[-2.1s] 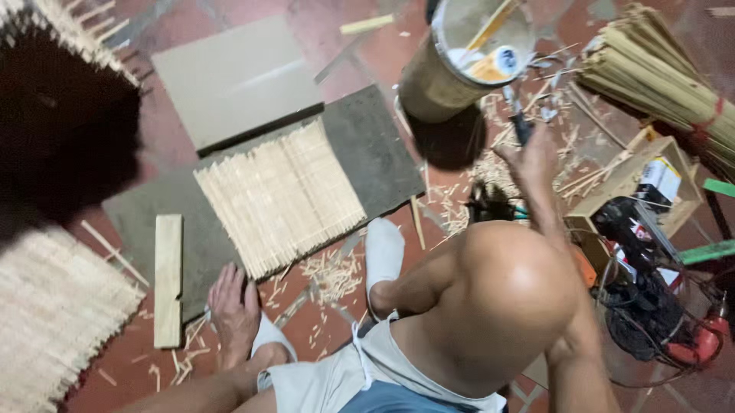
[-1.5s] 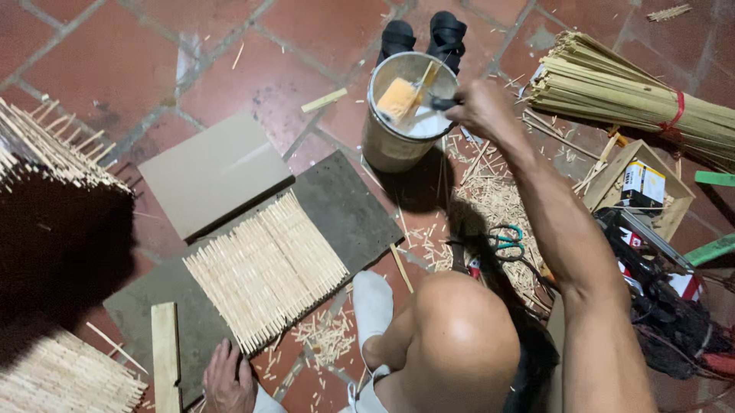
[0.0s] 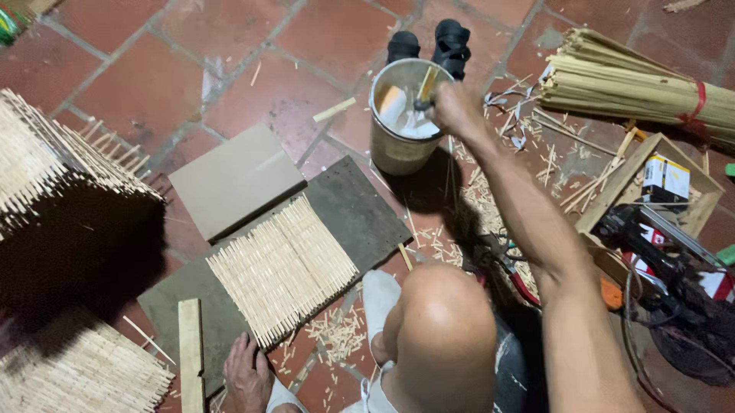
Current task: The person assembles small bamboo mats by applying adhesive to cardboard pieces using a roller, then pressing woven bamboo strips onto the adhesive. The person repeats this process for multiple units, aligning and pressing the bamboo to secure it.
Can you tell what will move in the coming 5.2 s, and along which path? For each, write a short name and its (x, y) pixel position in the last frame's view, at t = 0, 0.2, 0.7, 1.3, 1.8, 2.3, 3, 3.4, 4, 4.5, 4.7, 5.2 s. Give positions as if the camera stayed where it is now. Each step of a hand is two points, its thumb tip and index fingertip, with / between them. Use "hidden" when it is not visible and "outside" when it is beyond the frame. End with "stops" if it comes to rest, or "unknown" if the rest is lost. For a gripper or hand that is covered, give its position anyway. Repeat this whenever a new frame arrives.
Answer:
small glue roller with black handle: (395, 103) (397, 101) (417, 95) (410, 77) (239, 162) (243, 173) (215, 176) (267, 130) (206, 158) (254, 140) (202, 177) (287, 156)
right hand: (433, 113)/(436, 103) (435, 116)/(441, 111) (478, 124)/(474, 127) (460, 131)/(454, 133) (294, 156)/(291, 145) (293, 155)/(281, 143) (255, 145)/(247, 135) (299, 110)/(294, 99) (247, 132)/(245, 124) (292, 123)/(287, 115) (248, 153)/(247, 144) (322, 131)/(318, 125)

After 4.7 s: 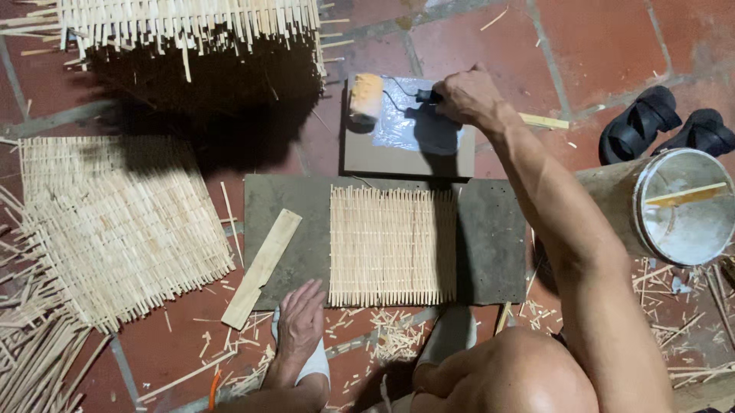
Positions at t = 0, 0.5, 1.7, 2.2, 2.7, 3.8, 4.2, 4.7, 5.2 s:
small glue roller with black handle: (374, 96) (463, 134) (413, 139) (469, 103) (481, 155) (452, 88) (465, 171) (363, 150) (461, 152)
right hand: (438, 108)/(443, 98) (524, 141)/(524, 131) (477, 166)/(480, 153) (464, 165)/(470, 161) (468, 215)/(472, 216) (451, 146)/(453, 149) (511, 213)/(518, 196) (429, 148)/(424, 135) (518, 187)/(518, 172)

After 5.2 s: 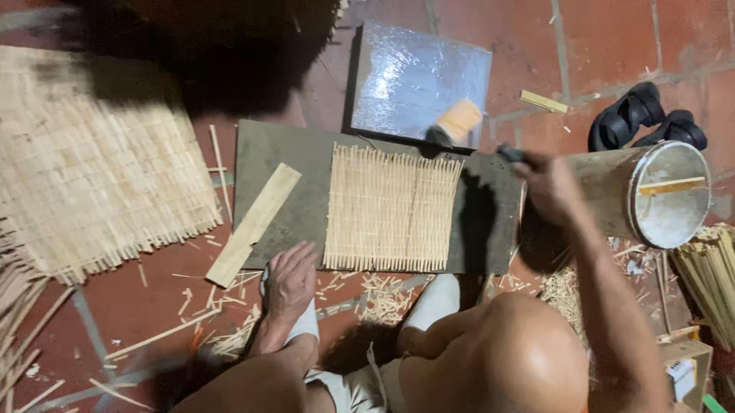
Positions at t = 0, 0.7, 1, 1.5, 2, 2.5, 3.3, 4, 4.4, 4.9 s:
small glue roller with black handle: (464, 126) (383, 48) (371, 114) (383, 99) (378, 49) (514, 70) (518, 87) (474, 99) (423, 105) (482, 138)
left hand: (309, 266)/(313, 255) (314, 187)/(321, 174) (306, 143)/(311, 131) (303, 144)/(308, 137) (299, 155)/(304, 145) (296, 161)/(301, 151) stops
right hand: (515, 167)/(515, 153) (379, 112)/(375, 116) (371, 177)/(371, 176) (405, 160)/(403, 155) (427, 59)/(434, 54) (561, 64)/(573, 60) (561, 88)/(581, 86) (512, 98)/(540, 94) (475, 105)/(492, 96) (531, 141)/(544, 131)

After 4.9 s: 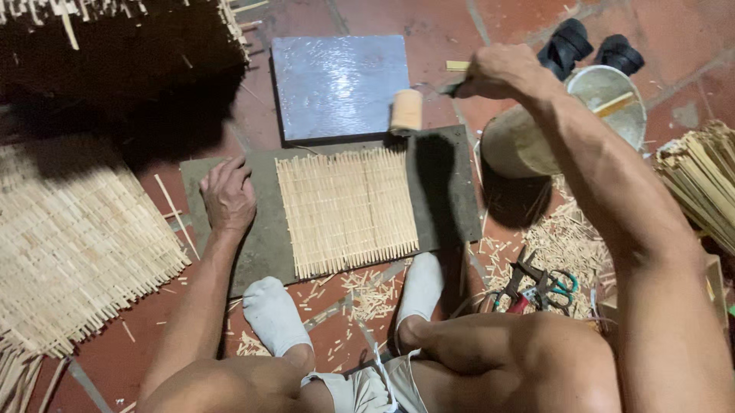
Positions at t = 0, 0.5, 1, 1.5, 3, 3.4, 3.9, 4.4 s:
small glue roller with black handle: (413, 108) (619, 113) (584, 157) (588, 164) stops
grey-brown cardboard sheet: (342, 88) (342, 88) (342, 88) (340, 91) (344, 220) (343, 211) (342, 209) (349, 203)
left hand: (245, 178)/(248, 167) (242, 179)/(247, 171) (238, 153)/(239, 138) (277, 63)/(277, 96) (283, 255)/(275, 232) (277, 257)/(287, 242) (279, 257)/(287, 240) (279, 252)/(287, 233)
right hand: (457, 97)/(469, 84) (611, 201)/(623, 183) (572, 221)/(581, 212) (415, 89)/(400, 80) (427, 223)/(419, 205) (422, 213)/(415, 192) (428, 220)/(415, 193) (430, 215)/(417, 187)

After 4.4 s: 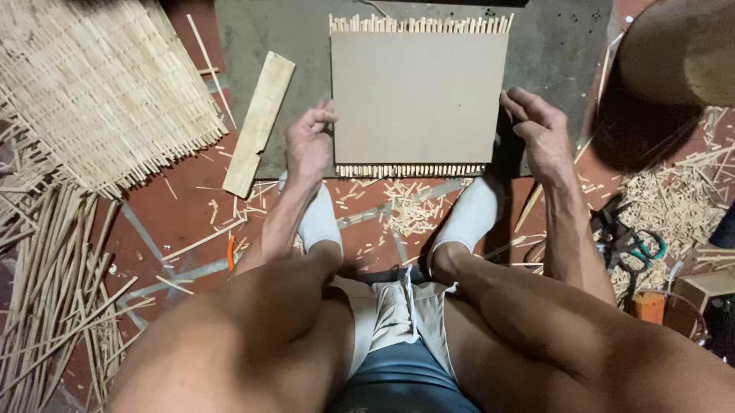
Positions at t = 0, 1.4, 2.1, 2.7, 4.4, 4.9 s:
grey-brown cardboard sheet: (417, 98) (423, 92) (421, 95) (410, 102) (379, 31) (348, 35)
left hand: (326, 142)/(336, 122) (340, 135)/(351, 118) (362, 147)/(355, 116) (393, 160)/(389, 115) (379, 85)/(370, 72) (344, 60)/(355, 51)
right hand: (520, 133)/(513, 90) (517, 130)/(514, 84) (464, 138)/(491, 95) (445, 138)/(477, 94) unknown

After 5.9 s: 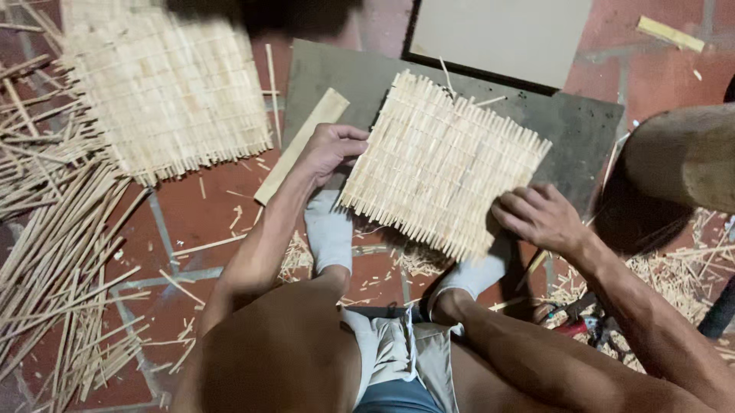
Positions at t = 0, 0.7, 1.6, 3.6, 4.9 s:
small woven bamboo mat: (442, 164) (413, 172) (428, 165) outside hidden
left hand: (365, 145)/(369, 137) (352, 166)/(351, 155) (361, 157)/(358, 152) outside unknown
right hand: (515, 212)/(491, 203) (498, 203)/(500, 197) (496, 192)/(500, 189) outside unknown

